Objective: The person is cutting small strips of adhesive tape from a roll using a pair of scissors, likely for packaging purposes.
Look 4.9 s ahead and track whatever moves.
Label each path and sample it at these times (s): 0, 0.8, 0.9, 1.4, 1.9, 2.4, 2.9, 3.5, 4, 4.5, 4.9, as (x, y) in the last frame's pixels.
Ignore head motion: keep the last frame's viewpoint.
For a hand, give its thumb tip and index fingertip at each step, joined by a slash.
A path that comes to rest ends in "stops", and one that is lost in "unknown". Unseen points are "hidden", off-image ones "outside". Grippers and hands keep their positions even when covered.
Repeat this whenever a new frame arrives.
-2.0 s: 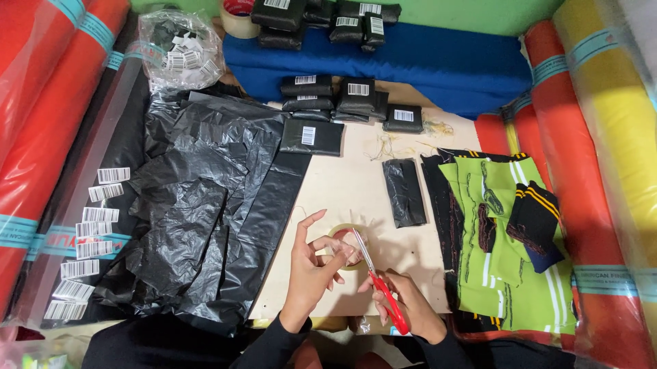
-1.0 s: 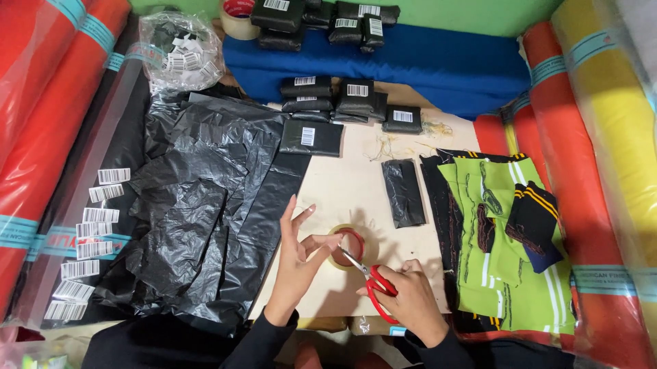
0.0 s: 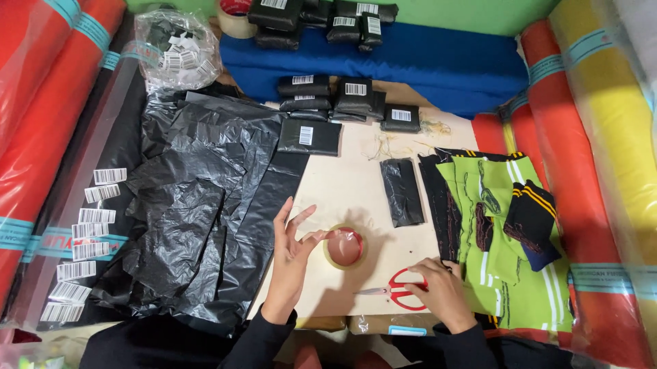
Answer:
piece of clear tape: (309, 209) (327, 220) (323, 220) (267, 217) (275, 216) (287, 214) (342, 246) (342, 246) (351, 255) (360, 249) (359, 250)
narrow clear tape strip: (337, 236) (352, 259) (352, 260) (381, 252) (368, 240) (368, 241) hidden hidden hidden hidden hidden
left hand: (317, 233)/(292, 199) (329, 245)/(307, 209) (328, 245)/(305, 208) (270, 234)/(249, 209) (274, 231)/(253, 208) (280, 232)/(262, 208) (327, 256)/(324, 225) (321, 243)/(328, 225) (342, 256)/(344, 254) (351, 259)/(344, 264) (355, 259)/(334, 263)
right hand: (405, 288)/(408, 271) (366, 263)/(365, 266) (364, 263)/(363, 267) (390, 249)/(386, 252) (369, 240)/(374, 243) (369, 243)/(374, 246) (367, 238)/(357, 232) (355, 255)/(354, 257) (377, 244)/(371, 252) (379, 238)/(376, 240) (386, 243)/(376, 252)

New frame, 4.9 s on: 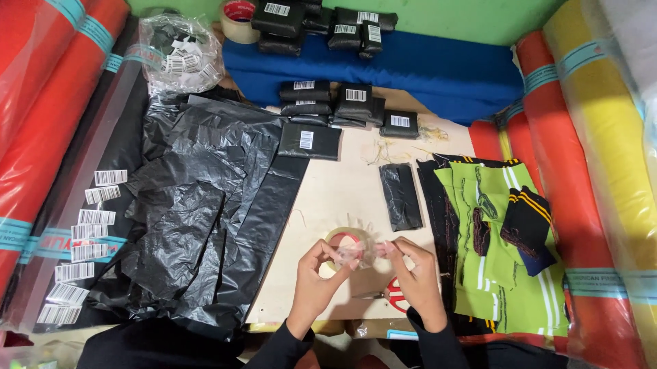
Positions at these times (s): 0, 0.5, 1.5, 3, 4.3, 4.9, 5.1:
red-handled scissors: (390, 294) (394, 295) (381, 289) (376, 277) (379, 271) (379, 277) (379, 276)
piece of clear tape: (359, 253) (323, 240) (335, 237) (343, 245) (318, 205) stops
left hand: (356, 262)/(335, 266) (327, 241)/(311, 239) (344, 242)/(329, 242) (345, 253)/(335, 248) (344, 253)/(317, 208) stops
right hand: (387, 247)/(377, 256) (415, 305)/(406, 284) (373, 311)/(363, 299) (366, 278)/(365, 283) (368, 288)/(381, 266) (374, 289)/(378, 267) (378, 288)/(380, 266)

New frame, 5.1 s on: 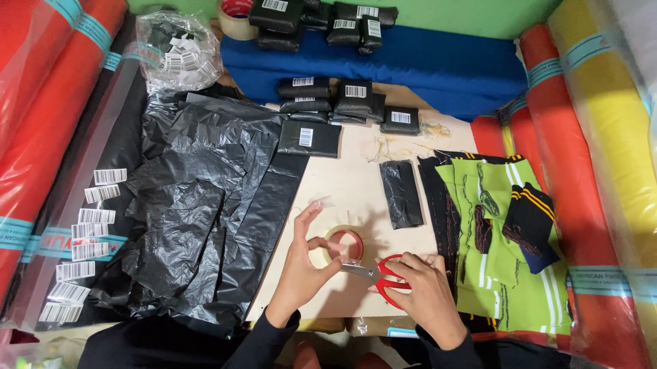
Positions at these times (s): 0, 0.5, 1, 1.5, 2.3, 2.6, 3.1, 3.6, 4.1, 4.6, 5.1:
red-handled scissors: (380, 275) (378, 287) stops
piece of clear tape: (321, 202) (314, 199) (312, 201) (328, 214) (298, 188) (278, 209) (303, 251) (308, 256) (306, 253) (331, 249) (344, 255)
narrow clear tape strip: (349, 260) (348, 255) (349, 250) (356, 260) (363, 275) (378, 271) (367, 233) (366, 227) (363, 227) hidden hidden
left hand: (342, 255)/(320, 206) (339, 248)/(314, 201) (337, 245)/(314, 206) (344, 253)/(328, 216) (332, 244)/(314, 210) (311, 248)/(278, 218) (339, 281)/(303, 251) (315, 281)/(304, 256) (312, 275)/(306, 252) (309, 245)/(325, 253) (329, 257)/(335, 260)
right hand: (378, 286)/(380, 264) (383, 297)/(381, 281) (384, 291)/(387, 277) (367, 262)/(365, 265) (375, 271)/(370, 278) (385, 268)/(412, 251) (380, 243)/(388, 230) (366, 226)/(369, 230) (365, 230)/(368, 231) (371, 232)/(372, 226) (360, 254)/(357, 257)

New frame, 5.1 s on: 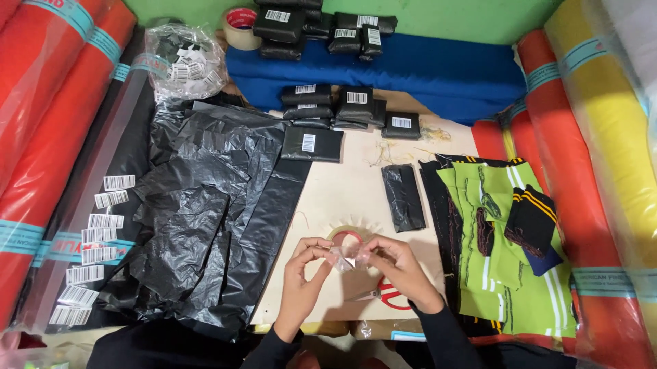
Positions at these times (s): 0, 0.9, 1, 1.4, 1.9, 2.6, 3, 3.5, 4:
red-handled scissors: (382, 293) (383, 293) (381, 291) (376, 301) (370, 288) (363, 280) (364, 277) (368, 276) (366, 286)
piece of clear tape: (346, 257) (331, 239) (338, 232) (319, 235) (337, 240) stops
left hand: (331, 259)/(337, 262) (320, 238)/(320, 241) (322, 237)/(318, 240) (328, 235)/(308, 242) (345, 243)/(324, 244) (348, 247)/(330, 249) (348, 245)/(331, 249) (345, 245)/(334, 244) (342, 242)/(329, 246)
right hand: (362, 256)/(358, 259) (399, 298)/(395, 282) (398, 298)/(393, 284) (380, 312)/(378, 303) (357, 307)/(352, 292) (351, 299)/(345, 274) (354, 288)/(352, 283) (360, 282)/(350, 277) (354, 301)/(358, 295)

